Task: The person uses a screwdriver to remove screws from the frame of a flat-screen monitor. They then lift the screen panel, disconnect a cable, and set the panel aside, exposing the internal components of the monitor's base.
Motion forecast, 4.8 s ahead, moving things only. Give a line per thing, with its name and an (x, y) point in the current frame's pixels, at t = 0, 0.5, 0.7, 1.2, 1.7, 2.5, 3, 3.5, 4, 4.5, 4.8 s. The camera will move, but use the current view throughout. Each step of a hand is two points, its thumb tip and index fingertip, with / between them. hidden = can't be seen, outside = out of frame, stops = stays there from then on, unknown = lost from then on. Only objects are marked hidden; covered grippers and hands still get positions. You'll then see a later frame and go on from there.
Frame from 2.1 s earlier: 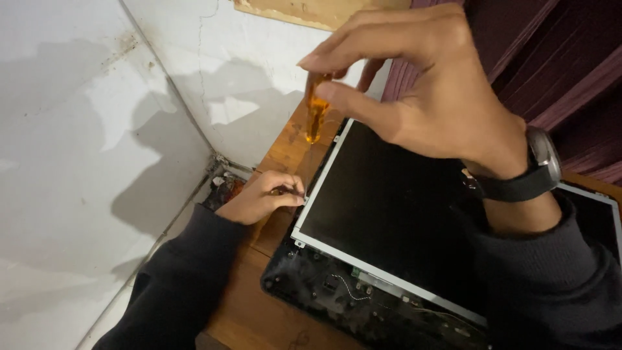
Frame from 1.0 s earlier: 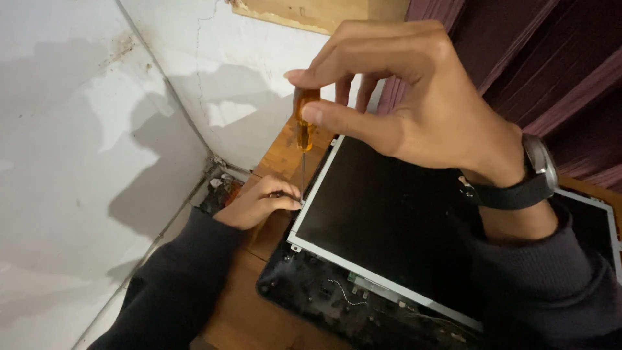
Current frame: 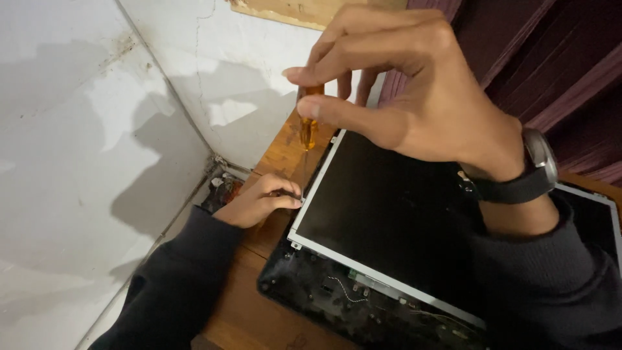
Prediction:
right hand: (296, 99)/(291, 79) (302, 88)/(309, 78) (312, 83)/(310, 68) (306, 94)/(305, 71) (297, 94)/(297, 76) (295, 92)/(289, 68) (291, 90)/(290, 83) (292, 89)/(301, 84) (294, 89)/(298, 75) (296, 88)/(293, 77) (295, 97)/(292, 83)

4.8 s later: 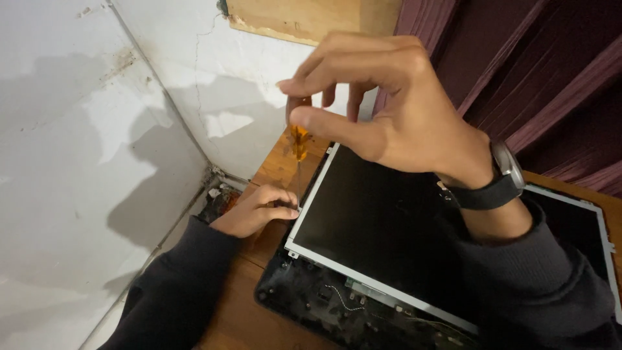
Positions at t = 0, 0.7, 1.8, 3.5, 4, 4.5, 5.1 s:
orange-handled screwdriver: (299, 145) (300, 145) (278, 130) (283, 141) (283, 147) (281, 142) (280, 139)
right hand: (288, 112)/(285, 99) (297, 108)/(290, 93) (257, 87)/(250, 69) (267, 104)/(272, 88) (265, 102)/(273, 87) (270, 94)/(269, 77) (272, 94)/(273, 79)

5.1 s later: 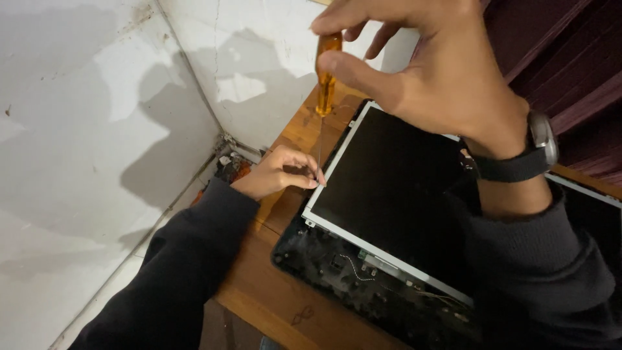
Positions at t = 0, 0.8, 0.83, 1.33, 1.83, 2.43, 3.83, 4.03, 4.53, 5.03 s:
orange-handled screwdriver: (325, 100) (331, 98) (333, 97) (396, 63) outside (449, 177) (330, 161) (331, 160) (332, 163) (326, 164)
left hand: (317, 185)/(321, 186) (317, 185)/(316, 183) (317, 185)/(315, 183) (337, 172)/(340, 173) (420, 201)/(425, 203) (350, 224)/(364, 223) (316, 220)/(316, 215) (317, 220)/(318, 217) (317, 221)/(319, 216) (315, 220)/(317, 212)
right hand: (322, 51)/(325, 34) (328, 44)/(328, 32) (330, 42)/(329, 33) outside outside (498, 117)/(501, 103) (317, 93)/(348, 100) (321, 95)/(345, 96) (327, 102)/(335, 87) (328, 105)/(334, 73)

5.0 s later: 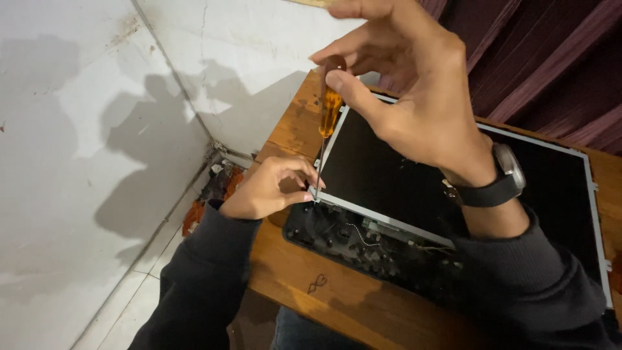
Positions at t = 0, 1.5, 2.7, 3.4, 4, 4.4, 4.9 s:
left hand: (315, 198)/(317, 189) (315, 194)/(312, 189) (314, 192)/(307, 178) (314, 194)/(309, 178) (316, 192)/(306, 186) (315, 193)/(310, 177) (315, 192)/(307, 190)
right hand: (325, 69)/(329, 40) (320, 74)/(326, 67) (323, 74)/(327, 65) (315, 91)/(327, 78) (332, 77)/(324, 61) (330, 79)/(321, 72) (320, 81)/(323, 75)

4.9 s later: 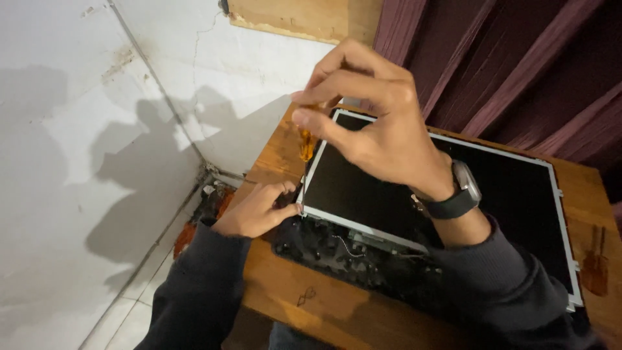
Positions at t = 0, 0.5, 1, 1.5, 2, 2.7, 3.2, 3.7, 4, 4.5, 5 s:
left hand: (301, 207)/(294, 205) (300, 206)/(297, 195) (302, 206)/(295, 200) (301, 206)/(296, 200) (301, 206)/(292, 207) (301, 206)/(292, 205) (300, 207)/(294, 198) (301, 207)/(294, 203) (301, 206)/(294, 203) (301, 206)/(296, 197) (299, 204)/(302, 168)
right hand: (293, 107)/(295, 103) (296, 103)/(299, 96) (304, 103)/(296, 89) (304, 102)/(294, 94) (293, 107)/(294, 97) (307, 98)/(300, 86) (293, 106)/(295, 95) (298, 101)/(301, 97) (294, 106)/(295, 90) (308, 95)/(299, 79) (310, 95)/(303, 84)

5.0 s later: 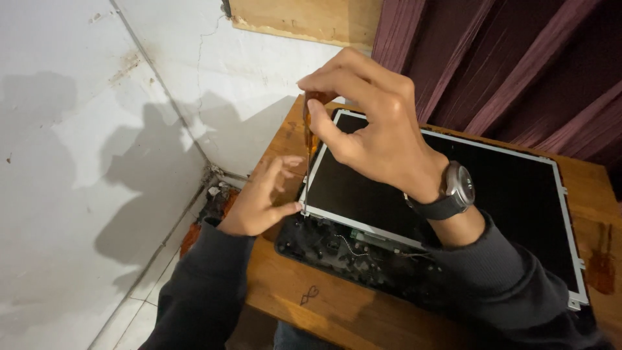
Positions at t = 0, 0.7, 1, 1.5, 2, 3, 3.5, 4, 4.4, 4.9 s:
left hand: (302, 204)/(305, 168) (305, 215)/(308, 210) stops
right hand: (310, 95)/(303, 86) (285, 118)/(291, 101) (303, 106)/(296, 91) (296, 112)/(287, 94) (290, 112)/(293, 98) (306, 100)/(301, 92) (296, 109)/(293, 98) (293, 109)/(297, 100) (304, 103)/(294, 94) (298, 112)/(294, 93)

